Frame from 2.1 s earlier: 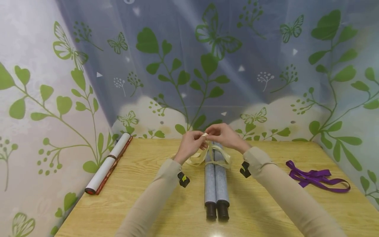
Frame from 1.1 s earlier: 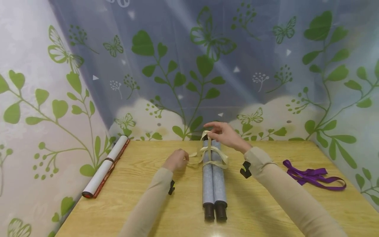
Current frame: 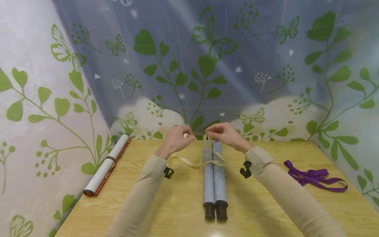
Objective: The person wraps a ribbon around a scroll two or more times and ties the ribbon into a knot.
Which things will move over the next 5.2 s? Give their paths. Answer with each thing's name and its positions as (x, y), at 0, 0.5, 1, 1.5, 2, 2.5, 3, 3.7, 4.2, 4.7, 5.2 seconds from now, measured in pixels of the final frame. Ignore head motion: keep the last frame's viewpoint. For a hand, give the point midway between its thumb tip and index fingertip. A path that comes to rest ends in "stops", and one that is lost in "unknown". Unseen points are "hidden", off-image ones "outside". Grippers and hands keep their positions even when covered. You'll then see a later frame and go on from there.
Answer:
cream ribbon: (207, 157) (210, 156) (213, 162) (213, 162) (213, 162) (212, 163) (208, 157) (208, 162) (213, 162) stops
left hand: (193, 136) (205, 143) (224, 151) (212, 137) (208, 134) stops
right hand: (206, 132) (207, 131) (209, 131) (210, 131) (207, 132) (205, 150) (206, 175) (205, 167) (228, 160) (247, 160) (218, 161)

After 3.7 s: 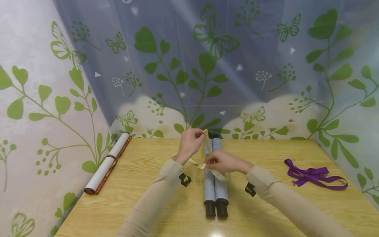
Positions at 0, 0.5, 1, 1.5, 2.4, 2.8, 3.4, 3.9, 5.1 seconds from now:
right hand: (205, 165) (228, 158) (248, 159) (219, 159) (217, 159) (215, 162) (211, 157) (217, 155) (218, 156)

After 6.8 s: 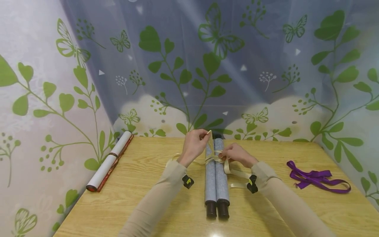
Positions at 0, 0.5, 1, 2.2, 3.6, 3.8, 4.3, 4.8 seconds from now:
left hand: (210, 134) (204, 138) (203, 138) (187, 152) (178, 166) (179, 165) (188, 149) (197, 147)
right hand: (220, 153) (225, 149) (225, 153) (242, 149) (249, 152) (249, 151) (235, 145) (230, 148)

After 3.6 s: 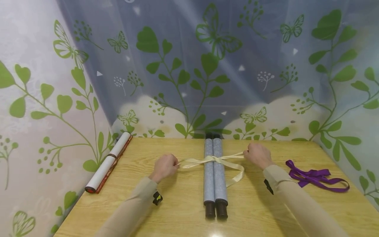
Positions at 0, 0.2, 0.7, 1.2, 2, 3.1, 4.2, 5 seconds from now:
gray-blue double scroll with dark ends: (214, 174) (214, 174) (214, 174) (214, 174) (214, 174) (213, 175) (202, 175) (181, 173)
cream ribbon: (213, 159) (213, 158) (215, 159) (215, 159) (216, 159) (217, 161) (209, 162) (190, 162)
left hand: (177, 166) (177, 166) (187, 149) (196, 147) (206, 163) (216, 155) (210, 161) (190, 158)
right hand: (247, 152) (247, 151) (234, 145) (229, 148) (229, 162) (221, 164) (214, 164) (219, 157)

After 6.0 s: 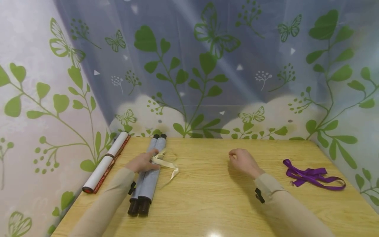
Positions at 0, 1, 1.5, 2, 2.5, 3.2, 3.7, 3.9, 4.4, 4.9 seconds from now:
gray-blue double scroll with dark ends: (150, 171) (132, 170) (126, 169) stops
cream ribbon: (159, 161) (142, 160) (137, 160) (136, 160) (144, 164) (127, 156) stops
purple ribbon: (312, 176) (312, 176) (312, 176) (312, 176) (292, 172) (265, 167) (238, 165) (228, 165) (230, 158) (220, 140)
left hand: (162, 157) (144, 156) (139, 155) (138, 155) (147, 153) (173, 154) (202, 152) (211, 147) (200, 142) (180, 140)
right hand: (228, 153) (239, 159) (259, 160) unknown

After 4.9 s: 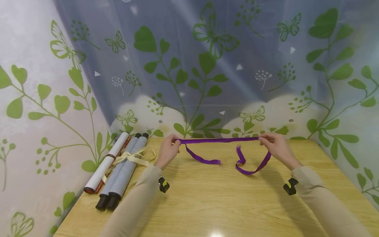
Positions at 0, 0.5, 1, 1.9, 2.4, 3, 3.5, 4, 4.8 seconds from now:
purple ribbon: (220, 140) (219, 148) (220, 158) (223, 168) stops
left hand: (180, 140) (170, 145) (162, 157) (170, 169) (166, 169) (161, 168) (157, 169) (157, 170) (159, 165)
right hand: (255, 137) (262, 143) (266, 152) (276, 161) (280, 165) (285, 165) (289, 167) (290, 168) (281, 161)

